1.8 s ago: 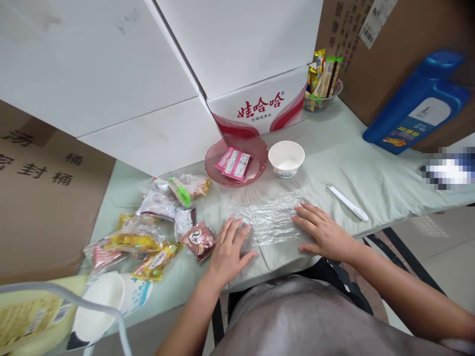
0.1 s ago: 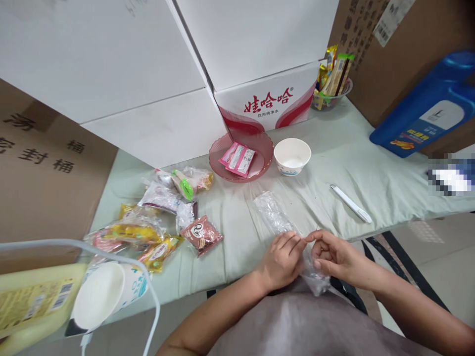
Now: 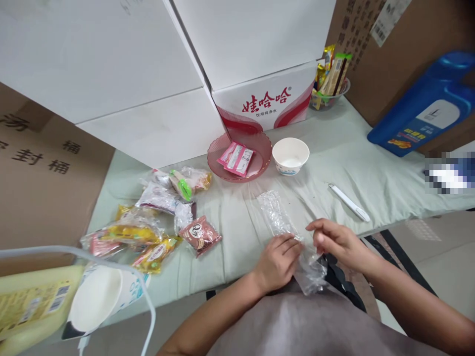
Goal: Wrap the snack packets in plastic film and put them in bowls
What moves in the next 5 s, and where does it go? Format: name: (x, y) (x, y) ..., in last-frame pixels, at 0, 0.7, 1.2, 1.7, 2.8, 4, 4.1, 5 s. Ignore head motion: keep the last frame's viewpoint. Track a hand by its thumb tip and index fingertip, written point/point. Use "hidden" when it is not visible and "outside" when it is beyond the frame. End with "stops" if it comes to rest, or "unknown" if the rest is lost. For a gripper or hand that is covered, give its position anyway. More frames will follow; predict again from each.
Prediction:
clear plastic film: (292, 241) (281, 218) (278, 215) (281, 215) (278, 207) (290, 159) (293, 163) (293, 163)
clear plastic film: (200, 235) (200, 235) (200, 235) (200, 235) (200, 235) (200, 235) (200, 235) (272, 223)
brown snack packet: (200, 235) (200, 235) (200, 235) (200, 235) (200, 235) (200, 235) (200, 235) (271, 224)
white utility knife: (350, 203) (350, 203) (350, 203) (350, 203) (350, 203) (350, 203) (350, 203) (339, 204)
left hand: (301, 259)/(308, 248) (275, 213)/(269, 194) (264, 206)/(262, 192) (282, 219)/(285, 216) (274, 210)/(273, 202) (269, 206)/(271, 205) (269, 208)/(272, 206) (272, 232)/(268, 229)
right hand: (314, 238)/(305, 233) (291, 226)/(287, 205) (285, 245)/(279, 236) (289, 240)/(282, 240) (284, 196)/(279, 194) (288, 156)/(284, 153) (296, 171)/(294, 170) (338, 205)/(333, 198)

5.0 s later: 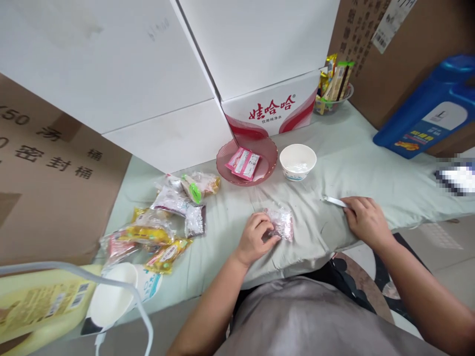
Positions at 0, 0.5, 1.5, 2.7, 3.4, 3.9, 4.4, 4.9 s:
clear plastic film: (279, 224) (278, 223) (287, 217) (296, 238) (279, 225) (289, 235) (288, 231) (285, 231)
brown snack packet: (278, 225) (277, 224) (288, 218) (294, 221) (246, 169) (261, 166) stops
white utility knife: (346, 206) (322, 215) (347, 209) stops
left hand: (279, 233)/(275, 230) (275, 232)/(267, 217) (250, 215)/(250, 210) (284, 233)/(287, 210) (237, 172)/(238, 170) (277, 221)/(282, 217) (259, 268)/(259, 247) (249, 270)/(253, 274)
right hand: (345, 207)/(339, 201) (320, 215)/(314, 208) (331, 205)/(331, 193) (306, 236)/(306, 225) (300, 238)/(296, 214) (300, 238)/(296, 214) (311, 226)/(306, 209) (308, 205)/(302, 193)

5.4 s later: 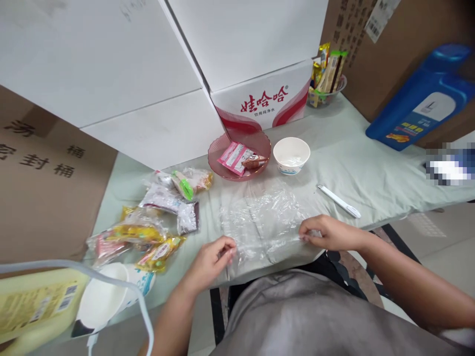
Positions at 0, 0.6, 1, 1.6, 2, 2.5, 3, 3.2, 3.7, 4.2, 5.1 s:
clear plastic film: (269, 225) (254, 215) (261, 211) (258, 215) (264, 216) (263, 213) (264, 214) (264, 211) (283, 224) (275, 213) (275, 210)
left hand: (233, 249)/(234, 251) (221, 216)/(213, 206) (268, 229)/(264, 207) (245, 233)/(237, 211) (227, 248)/(234, 249) (227, 218)/(226, 213) (258, 226)/(255, 209) (262, 231)/(256, 207) (294, 265)/(302, 242) (283, 253)/(272, 216) (278, 241)/(281, 227)
right hand: (305, 239)/(300, 241) (285, 197)/(284, 186) (291, 192)/(290, 180) (277, 221)/(272, 199) (303, 223)/(298, 221) (297, 202)/(296, 198) (282, 230)/(275, 207) (284, 236)/(277, 207) (319, 251)/(308, 254) (271, 205)/(263, 197) (271, 187)/(271, 188)

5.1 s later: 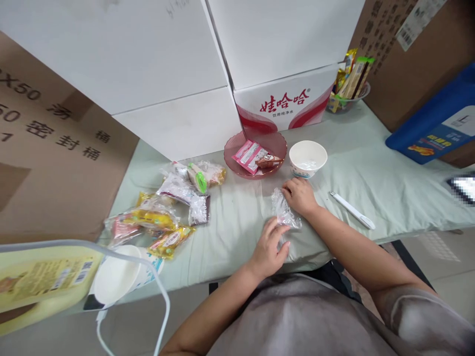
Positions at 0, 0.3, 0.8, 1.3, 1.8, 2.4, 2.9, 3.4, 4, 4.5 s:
clear plastic film: (285, 212) (283, 211) (282, 215) (283, 204) (279, 211) (274, 207) (272, 207) (270, 204) (304, 163) (306, 163)
left hand: (287, 243)/(291, 229) (275, 220)/(277, 212) (266, 207)/(270, 202) (279, 215)/(281, 206) (279, 210)/(269, 194) (263, 201)/(266, 202) (258, 198)/(261, 194) (270, 203)/(264, 201) (273, 206)/(271, 204) (255, 199)/(258, 194)
right hand: (282, 188)/(283, 190) (280, 189)/(281, 190) (273, 201)/(274, 193) (285, 184)/(284, 182) (277, 192)/(278, 188) (278, 196)/(275, 199) (273, 206)/(273, 199) (273, 205)/(275, 202) (301, 168)/(298, 167) (317, 180)/(316, 180)

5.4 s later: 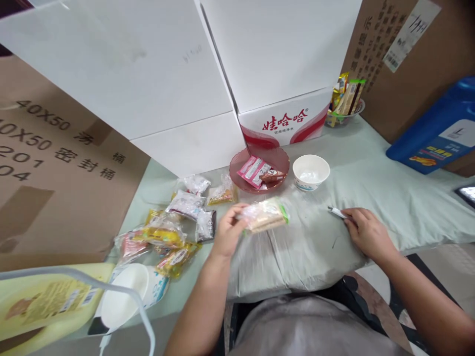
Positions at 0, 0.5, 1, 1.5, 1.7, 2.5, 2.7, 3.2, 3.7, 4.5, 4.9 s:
clear plastic film: (263, 215) (277, 223) (279, 222) (271, 223) (272, 227) (273, 229) (278, 226) (279, 225) (280, 226) (282, 215) (267, 224)
green-ended biscuit packet: (264, 216) (276, 224) (276, 223) (275, 223) (277, 224) (279, 225) (286, 216) (285, 208) (282, 211) (253, 183) (255, 185)
left hand: (247, 219)/(246, 215) (266, 229)/(267, 223) (235, 220)/(234, 220) (245, 217)/(243, 216) (227, 218)/(225, 216) (251, 228)/(253, 226) (252, 238)/(258, 219) (255, 240)/(264, 219) (256, 240)/(266, 221) (256, 241)/(268, 221) (247, 231)/(252, 216)
right hand: (346, 218)/(340, 213) (293, 238)/(283, 233) (340, 213)/(336, 210) (296, 223)/(289, 212) (302, 248)/(295, 254) (290, 230)/(277, 215) (296, 222)/(287, 209) (292, 212)/(282, 205) (291, 214)/(281, 207) (253, 185)/(252, 173) (280, 244)/(271, 224)

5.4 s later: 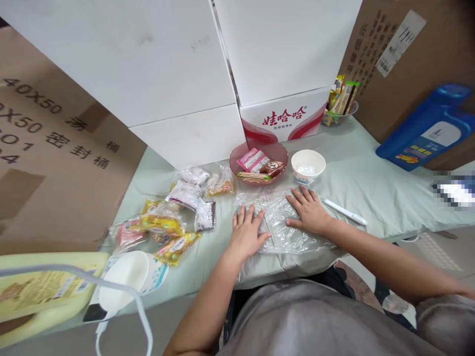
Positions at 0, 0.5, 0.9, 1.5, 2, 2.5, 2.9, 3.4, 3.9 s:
clear plastic film: (276, 221) (277, 221) (277, 217) (271, 223) (271, 220) (273, 222) (272, 219) (269, 220) (262, 220)
left hand: (267, 231)/(264, 212) (244, 251)/(244, 254) (244, 231)/(238, 226) (235, 223)/(227, 216) (233, 224)/(237, 222) (236, 225)/(239, 209) (237, 227)/(237, 211) (234, 226)/(234, 211) (238, 242)/(235, 245)
right hand: (286, 221)/(287, 196) (321, 250)/(317, 251) (314, 218)/(311, 215) (307, 213)/(305, 200) (308, 211)/(307, 203) (311, 217)/(303, 204) (312, 217)/(302, 199) (282, 230)/(277, 210) (282, 230)/(276, 210)

